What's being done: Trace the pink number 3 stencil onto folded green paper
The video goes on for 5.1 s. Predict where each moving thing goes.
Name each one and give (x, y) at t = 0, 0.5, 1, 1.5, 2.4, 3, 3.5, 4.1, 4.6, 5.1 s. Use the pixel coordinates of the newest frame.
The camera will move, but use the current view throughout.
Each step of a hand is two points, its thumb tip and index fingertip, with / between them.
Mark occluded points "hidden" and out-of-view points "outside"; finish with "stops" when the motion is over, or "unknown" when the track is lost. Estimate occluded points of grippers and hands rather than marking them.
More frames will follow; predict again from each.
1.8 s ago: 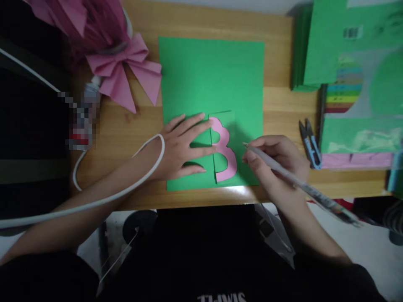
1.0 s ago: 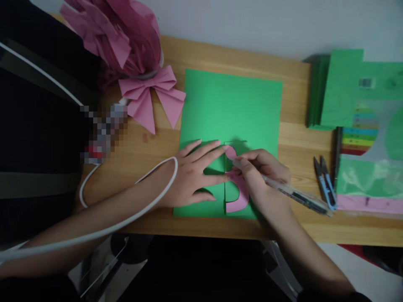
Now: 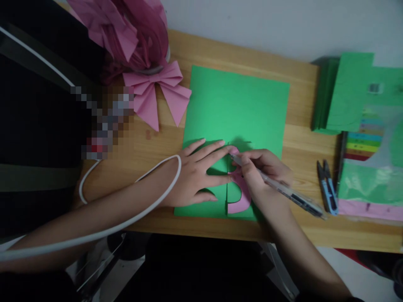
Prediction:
clear pen: (278, 187) (278, 187) (284, 188) (284, 190) (287, 194) (290, 195) (296, 197) (300, 200) (299, 202) (291, 201)
right hand: (242, 156)/(237, 161) (240, 157)/(237, 161) (246, 159)/(241, 164) (243, 159)/(240, 164) (248, 163)/(244, 168) (249, 163)/(244, 168) (252, 165)/(249, 170) (254, 168)/(249, 174) (249, 170)/(246, 178) (243, 171)/(240, 180)

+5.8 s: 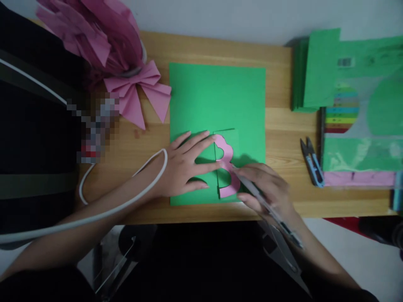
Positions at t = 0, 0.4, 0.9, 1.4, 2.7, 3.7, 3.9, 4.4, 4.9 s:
clear pen: (268, 206) (261, 213) (268, 210) (273, 198) (267, 193) (271, 196) (275, 197) (282, 200) (287, 206)
left hand: (208, 185)/(222, 166) (211, 203)/(223, 183) (207, 214)/(225, 193) stops
right hand: (239, 196)/(233, 174) (238, 187)/(235, 176) (240, 185)/(238, 173) (242, 176)/(240, 166) (227, 174)/(225, 172) (231, 175)/(229, 173) (234, 176)/(231, 175) (237, 178)/(236, 177) (240, 182)/(239, 181)

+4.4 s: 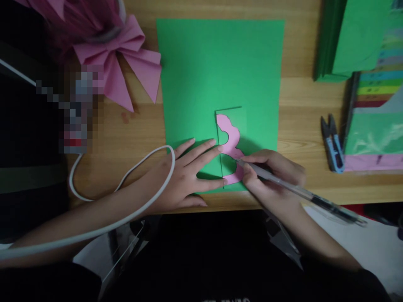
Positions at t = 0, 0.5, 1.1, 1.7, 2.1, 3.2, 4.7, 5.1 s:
clear pen: (298, 190) (304, 197) (303, 203) (301, 205) (304, 207) (296, 214) (285, 184) (283, 180)
left hand: (208, 204)/(230, 182) (209, 205)/(229, 182) (208, 205)/(229, 183) (207, 203)/(231, 182) (206, 203)/(229, 182) (211, 202)/(230, 182) (206, 202)/(227, 183) (220, 190)/(227, 162)
right hand: (244, 166)/(243, 165) (247, 170)/(246, 169) (249, 174)/(247, 173) (248, 175)/(247, 174) (248, 179)/(247, 176) (239, 185)/(238, 182) (258, 164)/(255, 146) (259, 159)/(253, 143)

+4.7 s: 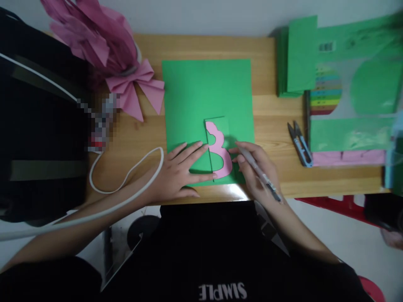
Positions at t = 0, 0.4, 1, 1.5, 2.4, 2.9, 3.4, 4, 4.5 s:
clear pen: (259, 172) (257, 169) (258, 165) (262, 164) (282, 160) (291, 165) (288, 166) (291, 160) (301, 75)
pink number 3 stencil: (218, 149) (218, 149) (218, 149) (226, 145) (253, 134) (283, 147) (282, 142) (289, 147) (287, 147)
small folded green paper: (219, 148) (219, 148) (229, 146) (231, 148) (225, 132) (255, 110) (278, 86) (304, 58) (304, 58)
left hand: (199, 195)/(216, 177) (209, 179)/(214, 158) (210, 158)/(212, 142) (230, 153)/(229, 142) (219, 142)/(214, 118) (250, 106)/(241, 96) unknown
right hand: (238, 158)/(235, 145) (238, 154)/(234, 142) (238, 153)/(242, 137) (245, 153)/(250, 137) (259, 147)/(272, 130) (279, 147)/(289, 142) (291, 146)/(286, 144) (302, 135)/(303, 129) (294, 72)/(307, 56)

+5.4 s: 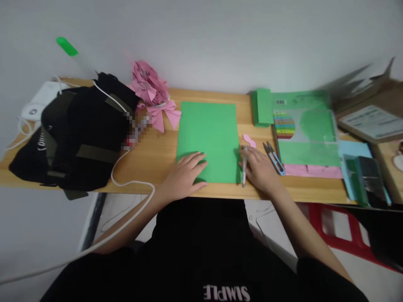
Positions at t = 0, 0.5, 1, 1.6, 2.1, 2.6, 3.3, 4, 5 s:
clear pen: (244, 166) (277, 191) (286, 187) (287, 187) (289, 185) (256, 181) (258, 181) (258, 182) (275, 187)
large green paper sheet: (208, 140) (208, 140) (208, 140) (208, 140) (208, 140) (208, 140) (208, 140) (214, 137) (226, 144)
left hand: (205, 182)/(207, 165) (228, 185)/(228, 171) (237, 183)/(234, 172) (239, 184)/(233, 171) (237, 175)/(233, 175) (234, 172)/(232, 170) (234, 174)/(233, 171) (235, 173)/(234, 170) (175, 128)/(175, 125)
right hand: (240, 162)/(238, 153) (262, 176)/(258, 170) (269, 176)/(265, 169) (271, 175)/(266, 168) (272, 171)/(268, 166) (245, 167)/(245, 165) (242, 169)/(247, 165) (243, 169)/(247, 165) (269, 166)/(275, 168)

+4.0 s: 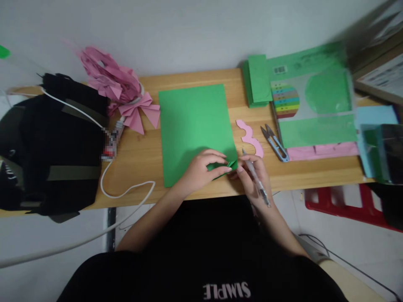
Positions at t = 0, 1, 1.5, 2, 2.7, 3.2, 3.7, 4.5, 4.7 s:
clear pen: (256, 179) (276, 184) (281, 153) (244, 132) (231, 133) (224, 129) hidden hidden hidden
large green paper sheet: (197, 133) (216, 139) (184, 133) (195, 151) (191, 157) (183, 151) (201, 144) (192, 107) (185, 110)
left hand: (230, 169)/(228, 166) (151, 130)/(152, 125) unknown
right hand: (237, 166)/(242, 160) (267, 162)/(274, 163) (249, 142)/(262, 135) (223, 123)/(235, 120) (234, 125)/(227, 127) (189, 161)/(206, 175) (218, 100)/(221, 120) unknown

